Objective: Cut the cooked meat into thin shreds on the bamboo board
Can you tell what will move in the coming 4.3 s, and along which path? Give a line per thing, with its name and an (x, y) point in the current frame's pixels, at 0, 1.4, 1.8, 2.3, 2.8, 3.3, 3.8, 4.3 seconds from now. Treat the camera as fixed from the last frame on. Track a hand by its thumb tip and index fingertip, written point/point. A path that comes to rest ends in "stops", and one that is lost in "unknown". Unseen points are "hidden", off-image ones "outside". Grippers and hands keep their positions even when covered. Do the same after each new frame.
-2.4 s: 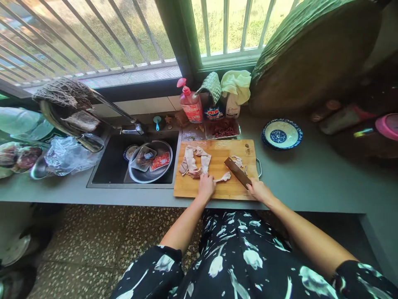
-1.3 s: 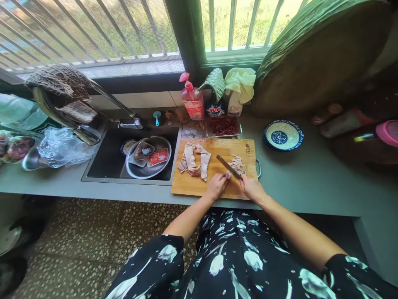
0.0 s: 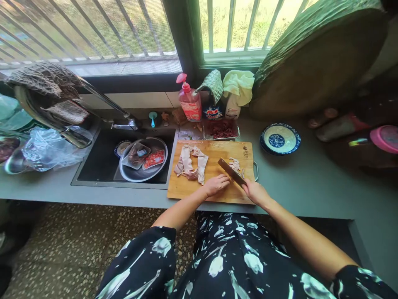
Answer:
dark steel cleaver: (231, 172) (217, 172) (228, 178) (226, 183) (226, 182) (230, 176) (223, 177) (228, 172)
small pale strip of cooked meat: (229, 179) (219, 178) (223, 180) (221, 177) (220, 178) (221, 180) (218, 175) (218, 178)
left hand: (226, 184)/(230, 184) (219, 184)/(223, 183) (220, 185)/(225, 183) (218, 182)/(222, 181) (216, 181)/(221, 180) (218, 183)/(221, 181) (216, 179)/(219, 179) (213, 179)/(218, 177)
right hand: (243, 185)/(244, 184) (233, 190)/(232, 188) (239, 195)/(241, 193) (235, 200)/(236, 200) (234, 198)/(235, 197) (238, 191)/(242, 190) (233, 195)/(234, 194) (233, 189)/(236, 189)

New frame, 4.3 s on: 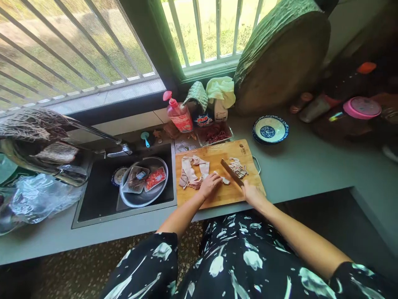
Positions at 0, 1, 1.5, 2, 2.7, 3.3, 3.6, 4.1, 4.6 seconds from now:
dark steel cleaver: (232, 173) (229, 183) (236, 171) (222, 172) (239, 171) (222, 175) (235, 190) (235, 175) (227, 174)
small pale strip of cooked meat: (225, 180) (221, 178) (224, 176) (218, 172) (230, 177) (222, 180) (222, 182) (223, 182) (224, 178)
left hand: (220, 183)/(224, 180) (222, 183)/(225, 182) (218, 179)/(222, 175) (219, 174)/(219, 173) (230, 179)/(228, 179) (223, 184)/(226, 183) (221, 183)/(225, 183) (219, 185)/(219, 184) (222, 182)/(225, 179)
right hand: (242, 187)/(244, 187) (237, 196)/(240, 196) (245, 186)/(248, 186) (236, 183)/(236, 181) (248, 183)/(250, 182) (233, 188)/(234, 186) (247, 201)/(247, 199) (248, 187)/(249, 185) (238, 188)/(239, 185)

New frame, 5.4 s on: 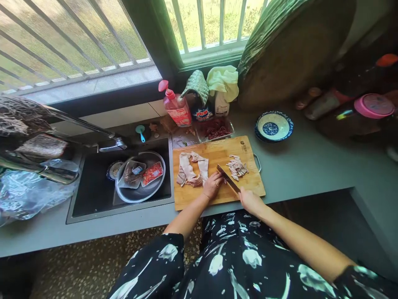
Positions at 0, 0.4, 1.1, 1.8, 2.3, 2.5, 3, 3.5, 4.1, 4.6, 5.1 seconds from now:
dark steel cleaver: (228, 179) (224, 175) (238, 168) (236, 169) (234, 170) (228, 170) (222, 171) (226, 168) (222, 170) (223, 174) (218, 168)
small pale strip of cooked meat: (223, 179) (224, 179) (227, 168) hidden hidden hidden hidden hidden hidden hidden hidden
broad pale slice of cooked meat: (203, 169) (203, 169) (203, 169) (216, 176) (225, 181) (226, 179) (221, 175) (223, 178) (223, 179) (220, 181) (219, 180)
left hand: (222, 181)/(225, 179) (222, 181)/(225, 180) (228, 174)/(231, 172) unknown
right hand: (238, 192)/(240, 192) (235, 190)/(237, 189) (248, 183)/(248, 182) (245, 181)/(245, 179) (242, 185)/(243, 183) (238, 187)/(239, 185) (236, 191)/(235, 191) (234, 181)/(237, 181) (233, 182)/(233, 180) (232, 188)/(234, 189) (230, 185)/(231, 183)

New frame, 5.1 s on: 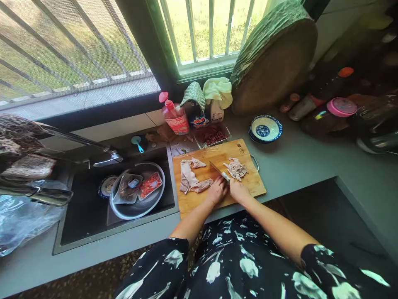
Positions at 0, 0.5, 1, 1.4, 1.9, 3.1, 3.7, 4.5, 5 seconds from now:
dark steel cleaver: (220, 171) (224, 171) (226, 176) (230, 167) (231, 187) (226, 182) (224, 178) (225, 183) (221, 182)
left hand: (227, 187)/(228, 182) (227, 188)/(228, 183) (226, 188)/(227, 182) (227, 189)/(227, 184) (226, 189)/(227, 184) (226, 189)/(226, 185) (224, 192)/(226, 187) stops
right hand: (234, 186)/(234, 184) (236, 184)/(238, 181) (238, 189)/(237, 188) (239, 182)/(241, 180) (243, 199)/(243, 199) (238, 195)/(239, 194) (234, 190)/(236, 188) (234, 193)/(237, 193) (233, 195)/(235, 194)

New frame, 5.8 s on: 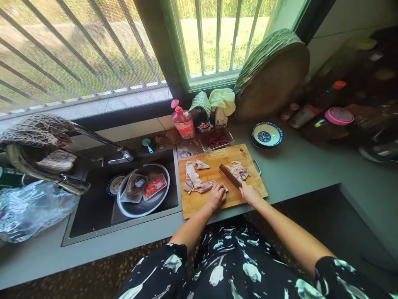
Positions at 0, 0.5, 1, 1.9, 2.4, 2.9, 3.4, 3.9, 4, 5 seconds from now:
dark steel cleaver: (230, 176) (232, 174) (228, 178) (234, 185) (231, 174) (226, 181) (222, 179) (218, 176) (228, 173) (228, 172)
left hand: (225, 192)/(226, 192) (231, 188)/(233, 184) (230, 188)/(232, 185) (228, 189)/(231, 185) (229, 190)/(232, 185) (228, 190)/(231, 187) (227, 192)/(230, 187) (227, 192)/(229, 188) (227, 193)/(229, 187) (228, 184)/(230, 182)
right hand: (241, 189)/(243, 188) (241, 186)/(243, 185) (244, 190)/(242, 188) (245, 194)/(245, 192) (242, 185)/(243, 183) (243, 192)/(240, 192) (237, 188)/(238, 187) (233, 185)/(233, 185) (237, 184)/(237, 183) (241, 181)/(242, 179)

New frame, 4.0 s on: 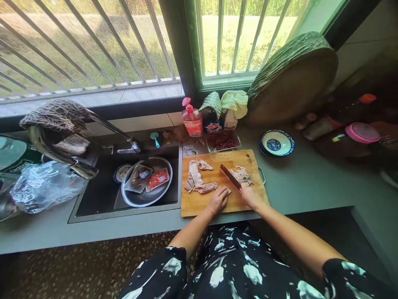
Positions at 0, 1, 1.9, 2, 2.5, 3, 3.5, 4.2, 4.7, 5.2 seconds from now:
dark steel cleaver: (231, 176) (231, 175) (223, 172) (232, 174) (233, 188) (232, 176) (233, 192) (228, 178) (227, 184) (226, 178)
left hand: (226, 196)/(229, 191) (229, 188)/(231, 186) (229, 188)/(231, 187) (229, 190)/(231, 186) (228, 189)/(230, 187) (227, 190)/(229, 187) stops
right hand: (238, 189)/(238, 188) (242, 186)/(244, 184) (235, 186)/(235, 184) (239, 187)/(240, 186) (244, 200)/(243, 200) (239, 189)/(241, 188) (243, 202)/(242, 201) (239, 193)/(241, 192) (239, 201)/(240, 200) (235, 191)/(237, 188)

